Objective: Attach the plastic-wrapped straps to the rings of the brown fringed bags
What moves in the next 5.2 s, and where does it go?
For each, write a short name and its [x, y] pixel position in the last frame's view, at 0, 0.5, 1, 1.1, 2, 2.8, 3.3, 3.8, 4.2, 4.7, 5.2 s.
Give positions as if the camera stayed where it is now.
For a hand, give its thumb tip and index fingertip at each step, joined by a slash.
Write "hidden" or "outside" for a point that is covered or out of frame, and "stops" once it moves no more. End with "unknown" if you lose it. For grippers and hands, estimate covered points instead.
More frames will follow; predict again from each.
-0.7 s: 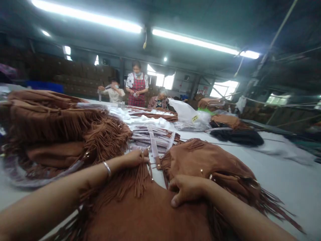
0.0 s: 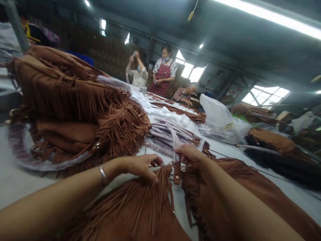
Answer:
brown fringed bag: [140, 218] outside hidden hidden outside outside outside outside outside outside outside
plastic-wrapped strap: [176, 142] [241, 193] hidden hidden outside outside outside outside [210, 224] outside outside
left hand: [156, 183]/[161, 167] [177, 177]/[176, 198] outside outside [172, 176]/[171, 176] [183, 214]/[183, 198] [177, 197]/[179, 191] [185, 209]/[175, 194] [185, 208]/[176, 195] [176, 202]/[174, 192] [177, 202]/[175, 192]
right hand: [172, 147]/[172, 149] [220, 168]/[224, 174] unknown

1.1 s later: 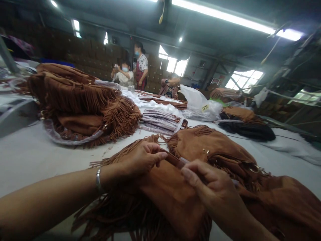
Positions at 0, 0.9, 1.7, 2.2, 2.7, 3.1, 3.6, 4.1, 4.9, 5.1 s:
brown fringed bag: [163, 191] [143, 175] [150, 184] [150, 183] [152, 185] [154, 186] [154, 189] [155, 187] [154, 190] [154, 190]
plastic-wrapped strap: [203, 173] [192, 160] [195, 159] [188, 152] [188, 151] [169, 136] [180, 142] [193, 148] [191, 148] [191, 148]
left hand: [171, 155]/[166, 160] [159, 140]/[159, 140] [163, 146]/[163, 142] [160, 142]/[161, 140] [164, 146]/[160, 144] [163, 144]/[160, 143] [160, 145]/[159, 143] stops
right hand: [179, 172]/[180, 178] [162, 145]/[160, 146] [163, 138]/[162, 136] [164, 135]/[163, 138] [163, 135]/[164, 144] [171, 140]/[170, 145] unknown

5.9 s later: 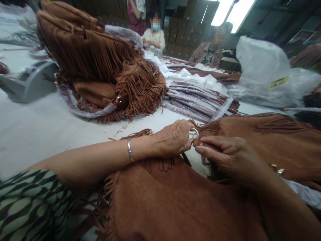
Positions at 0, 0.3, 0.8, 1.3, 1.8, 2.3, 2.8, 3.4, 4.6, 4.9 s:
brown fringed bag: [173, 204] [174, 205] [173, 206] [173, 205] [172, 202] [169, 200] [167, 200] [164, 198] [164, 199] [162, 194]
plastic-wrapped strap: [298, 191] [301, 191] [300, 202] [317, 209] [315, 209] outside [304, 203] [273, 190] [288, 192] [276, 194]
left hand: [191, 139]/[193, 135] [190, 139]/[193, 132] [192, 136]/[188, 131] [196, 142]/[194, 136] [191, 139]/[194, 132] [192, 137]/[194, 131] [187, 141]/[190, 135] [181, 138]/[186, 129] [185, 147]/[190, 141] [185, 139]/[187, 136]
right hand: [196, 148]/[195, 151] [196, 147]/[203, 155] [193, 140]/[202, 150] [200, 141]/[208, 151] [198, 139]/[203, 148] [198, 142]/[206, 152] [193, 140]/[203, 151] [186, 139]/[195, 149] [195, 134]/[198, 145] [194, 140]/[192, 132]

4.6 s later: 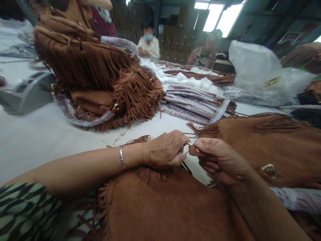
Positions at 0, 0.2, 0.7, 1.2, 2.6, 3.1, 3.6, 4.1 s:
brown fringed bag: [166, 211] [163, 205] [194, 187] [192, 190] [165, 220] [174, 191] [181, 169] [167, 217]
plastic-wrapped strap: [291, 199] [279, 200] [291, 198] [296, 206] [273, 174] outside outside [309, 239]
left hand: [184, 154]/[189, 147] [184, 145]/[185, 141] [184, 150]/[181, 154] [190, 155]/[185, 156] [183, 166]/[182, 160] unknown
right hand: [193, 140]/[197, 150] [193, 146]/[190, 137] [203, 155]/[200, 155] [206, 163]/[200, 161] [195, 158]/[196, 167] [227, 160]/[216, 155] [244, 166]/[249, 171] [251, 174]/[256, 179]

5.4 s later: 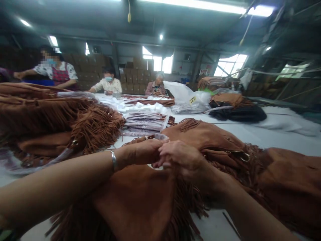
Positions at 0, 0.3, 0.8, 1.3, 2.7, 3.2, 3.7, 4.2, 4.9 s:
brown fringed bag: [138, 197] [146, 197] [130, 201] [78, 202] hidden hidden [90, 224] [97, 197] [97, 203]
plastic-wrapped strap: [160, 138] [181, 135] [168, 143] [144, 154] hidden hidden [134, 153] [151, 155] [149, 154]
left hand: [173, 144]/[171, 159] [196, 159]/[183, 162] [175, 152]/[176, 154] [128, 156]/[141, 140] unknown
right hand: [168, 156]/[164, 153] [211, 121]/[212, 126] [192, 130]/[187, 130] [151, 148]/[151, 148] unknown

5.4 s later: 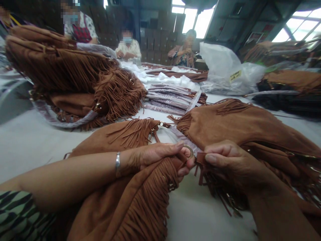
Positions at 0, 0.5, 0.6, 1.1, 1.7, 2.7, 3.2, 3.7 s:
brown fringed bag: [125, 184] [128, 184] [127, 183] [146, 153] [130, 172] [125, 181] [123, 183] [123, 184]
plastic-wrapped strap: [185, 139] [183, 140] [181, 139] [190, 132] [187, 137] [192, 143] [188, 142] [181, 143]
left hand: [185, 141]/[190, 165] [195, 149]/[190, 168] [195, 148]/[190, 166] [193, 150]/[197, 168] [188, 149]/[190, 164] [182, 146]/[179, 162] [178, 146]/[172, 160] [176, 149]/[168, 161]
right hand: [206, 155]/[210, 169] [194, 155]/[193, 152] [193, 155]/[190, 149] [195, 156]/[197, 157] [191, 156]/[191, 159] [186, 165]/[194, 175] [180, 161]/[188, 172] [179, 161]/[185, 174]

